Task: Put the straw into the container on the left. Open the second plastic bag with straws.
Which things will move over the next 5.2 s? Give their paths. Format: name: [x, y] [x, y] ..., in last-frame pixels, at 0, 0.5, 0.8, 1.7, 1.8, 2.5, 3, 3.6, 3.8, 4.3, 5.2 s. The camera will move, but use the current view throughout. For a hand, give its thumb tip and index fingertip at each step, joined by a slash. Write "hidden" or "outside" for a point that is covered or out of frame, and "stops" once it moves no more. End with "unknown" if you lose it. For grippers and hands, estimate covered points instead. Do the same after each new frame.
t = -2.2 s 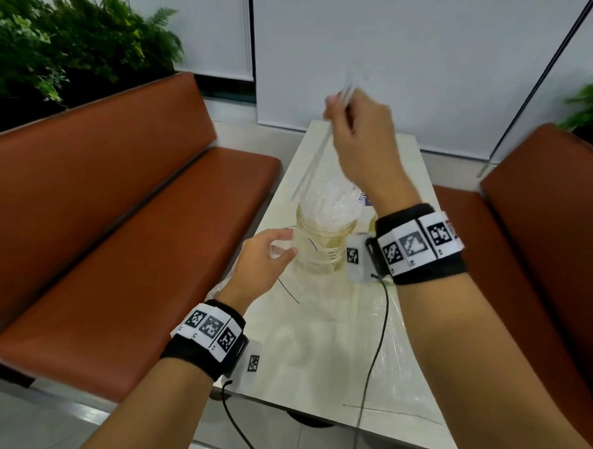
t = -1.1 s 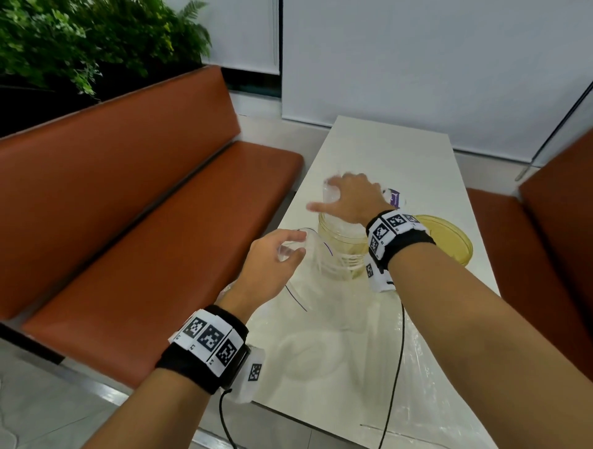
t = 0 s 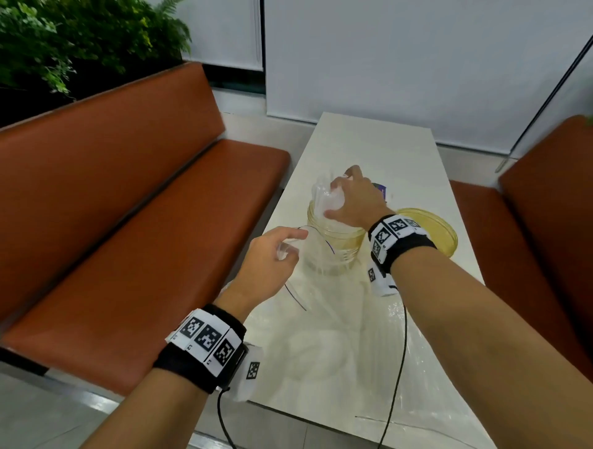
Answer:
empty clear zip bag: [313, 310] [304, 306] [284, 304] [280, 325] [290, 331] [347, 364] stops
clear zip bag of straws: [417, 370] [417, 370] [417, 370] [417, 370] [417, 360] [471, 375] [556, 316] [527, 328] [519, 375] [451, 371] [424, 379]
left hand: [294, 251]/[307, 236] [283, 257]/[308, 233] [284, 255]/[310, 231] [328, 333]/[327, 301] [330, 340]/[328, 306] [342, 341]/[338, 310] [428, 312]/[407, 313] [460, 262]/[423, 229] [430, 230]/[429, 250] [404, 287]/[398, 303] [371, 265]/[363, 281]
right hand: [322, 215]/[333, 186] [323, 176]/[328, 158] [337, 183]/[338, 167] [405, 314]/[397, 280] [464, 322]/[473, 306] [486, 348]/[495, 347] [565, 321]/[545, 301] [465, 264]/[466, 256] [453, 245]/[460, 242] [403, 275]/[401, 295] [396, 271]/[413, 293]

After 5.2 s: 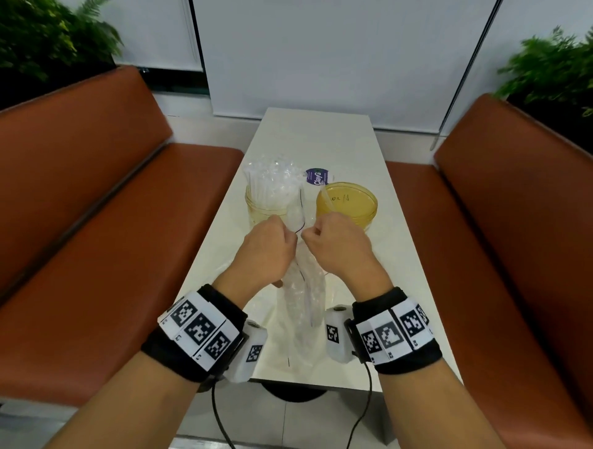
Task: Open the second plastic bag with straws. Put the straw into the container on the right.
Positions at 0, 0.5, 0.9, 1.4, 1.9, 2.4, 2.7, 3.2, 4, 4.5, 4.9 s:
clear zip bag of straws: [304, 292] [294, 286] [295, 280] [293, 283] [292, 292] [294, 298] [294, 296] [287, 290] [292, 274] [289, 289] [284, 292]
bundle of clear wrapped straws: hidden hidden hidden hidden hidden [279, 211] [281, 211] [332, 92] [323, 178] stops
left hand: [288, 226]/[283, 241] [269, 228]/[290, 226] [243, 232]/[271, 214] [270, 254]/[284, 212] [286, 247]/[286, 213] [292, 230]/[297, 217] [286, 237]/[291, 220] [291, 242]/[275, 224] [269, 238]/[261, 222] [250, 236]/[269, 212] [257, 236]/[270, 211]
right hand: [311, 229]/[322, 243] [329, 222]/[319, 224] [370, 239]/[346, 226] [286, 222]/[295, 221] [277, 226]/[277, 225] [244, 209]/[271, 177] [252, 204]/[265, 215] [333, 29]/[332, 50] [327, 171]/[361, 157] [268, 239]/[280, 228] [273, 241]/[288, 237]

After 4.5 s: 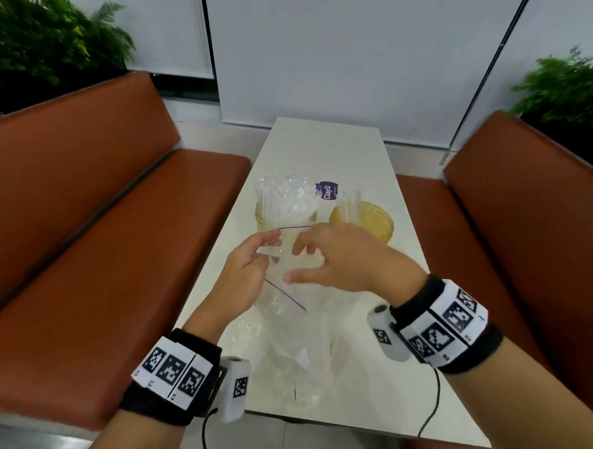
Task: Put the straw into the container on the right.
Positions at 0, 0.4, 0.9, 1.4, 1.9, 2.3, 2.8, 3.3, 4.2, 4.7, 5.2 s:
clear zip bag of straws: [301, 319] [296, 323] [297, 329] [294, 330] [297, 318] [301, 311] [305, 309] [300, 323] [296, 330] [296, 337] [295, 334]
bundle of clear wrapped straws: hidden hidden [262, 242] [254, 234] [334, 123] [368, 196] [343, 216] stops
bundle of clear wrapped straws: hidden hidden hidden hidden hidden hidden hidden hidden hidden [289, 239] [280, 219]
left hand: [261, 260]/[282, 234] [269, 261]/[284, 234] [316, 265]/[293, 239] [299, 264]/[294, 247] [304, 272]/[290, 248] [296, 265]/[286, 251] [292, 263]/[285, 253] [271, 261]/[291, 231] [297, 252]/[294, 236] [326, 273]/[306, 242] [306, 267]/[301, 246]
right hand: [282, 268]/[294, 253] [285, 267]/[301, 261] [247, 213]/[262, 216] [245, 239]/[273, 244] [378, 58]/[381, 72] [364, 165]/[376, 186] [353, 191]/[367, 178] [274, 260]/[302, 250] [280, 231]/[294, 234] [265, 200]/[285, 215] [259, 225]/[266, 237]

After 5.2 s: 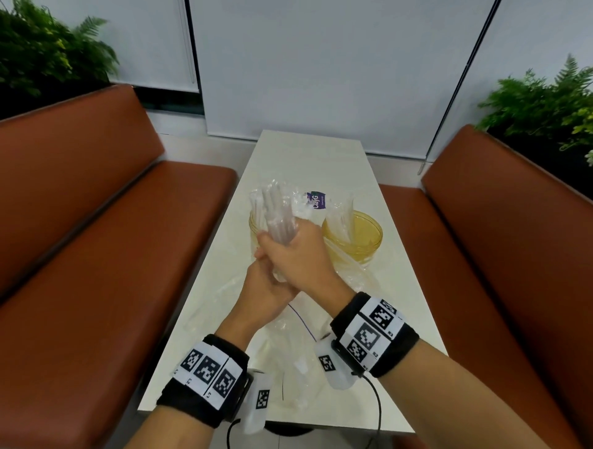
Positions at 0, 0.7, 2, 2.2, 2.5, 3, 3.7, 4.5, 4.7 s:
clear zip bag of straws: [296, 338] [299, 315] [301, 330] [302, 331] [301, 329] [297, 336] [302, 330] [302, 308] [302, 307]
bundle of clear wrapped straws: [280, 227] [377, 169] [352, 220] [352, 220] [352, 220] [352, 220] hidden hidden hidden
bundle of clear wrapped straws: hidden hidden hidden hidden hidden [277, 249] [305, 197] [364, 204] [356, 219]
left hand: [305, 272]/[299, 253] [296, 271]/[286, 258] [273, 264]/[283, 242] [274, 267]/[280, 242] [302, 280]/[289, 245] [308, 263]/[295, 237] [316, 273]/[299, 261] [295, 270]/[286, 256] [295, 271]/[286, 256]
right hand: [260, 232]/[267, 244] [362, 143]/[366, 152] [302, 299]/[325, 284] [310, 283]/[323, 278] [295, 259]/[309, 251] [230, 228]/[262, 228] [283, 182]/[305, 204] [353, 191]/[366, 210] [343, 193]/[372, 178]

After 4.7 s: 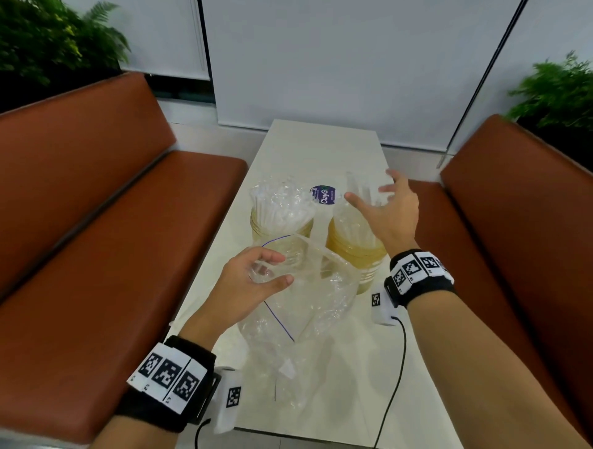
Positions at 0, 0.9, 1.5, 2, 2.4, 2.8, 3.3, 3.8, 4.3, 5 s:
clear zip bag of straws: [298, 317] [294, 336] [287, 333] [295, 344] [295, 343] [298, 322] [298, 315] [302, 321] [296, 330] [303, 338]
bundle of clear wrapped straws: hidden hidden hidden [264, 244] [271, 234] [416, 119] [368, 213] [358, 227] stops
left hand: [292, 277]/[283, 260] [267, 254]/[289, 243] [264, 264]/[279, 247] [302, 261]/[300, 256] [307, 278]/[298, 261] [295, 281]/[285, 265] [291, 276]/[285, 261] [293, 276]/[290, 265] [274, 292]/[293, 252] [299, 302]/[298, 255]
right hand: [349, 192]/[383, 176] [270, 296]/[280, 274] [272, 276]/[278, 267] [237, 227]/[262, 206] [254, 236]/[281, 249] [395, 96]/[417, 129] [353, 195]/[392, 178] [364, 192]/[364, 192] [301, 307]/[319, 299] [308, 308]/[322, 284]

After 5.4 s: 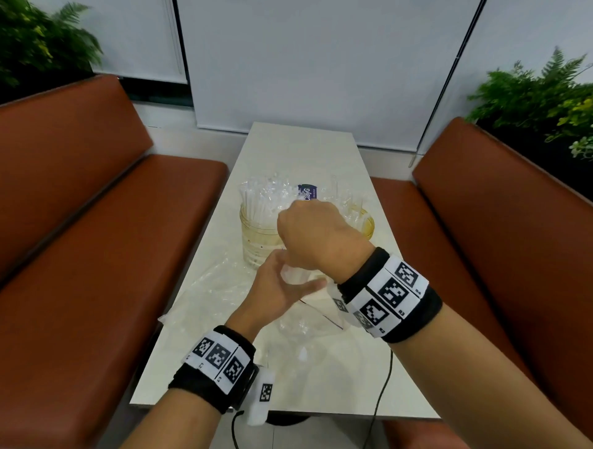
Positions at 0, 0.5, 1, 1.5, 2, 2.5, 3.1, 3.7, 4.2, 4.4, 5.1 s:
clear zip bag of straws: [306, 324] [304, 323] [312, 305] [307, 300] [309, 297] [311, 298] [307, 304] [308, 308] [312, 325] [313, 329] [320, 327]
bundle of clear wrapped straws: [295, 272] [281, 237] [402, 116] [378, 162] [356, 204] [350, 213] stops
left hand: [326, 280]/[308, 251] [310, 270]/[305, 249] [312, 276]/[300, 252] [304, 268]/[297, 252] [304, 265]/[300, 252] [304, 266]/[301, 254] [290, 278]/[299, 238] [284, 279]/[301, 241] [311, 321]/[325, 271] [321, 331]/[324, 283] [316, 301]/[319, 284]
right hand: [275, 251]/[296, 239] [264, 243]/[289, 246] [385, 97]/[398, 121] [374, 143]/[385, 159] [342, 197]/[365, 200] [347, 188]/[346, 206] [310, 229]/[319, 241] [308, 310]/[314, 307] [310, 324]/[307, 292] [312, 325]/[309, 283] [295, 274]/[307, 273]

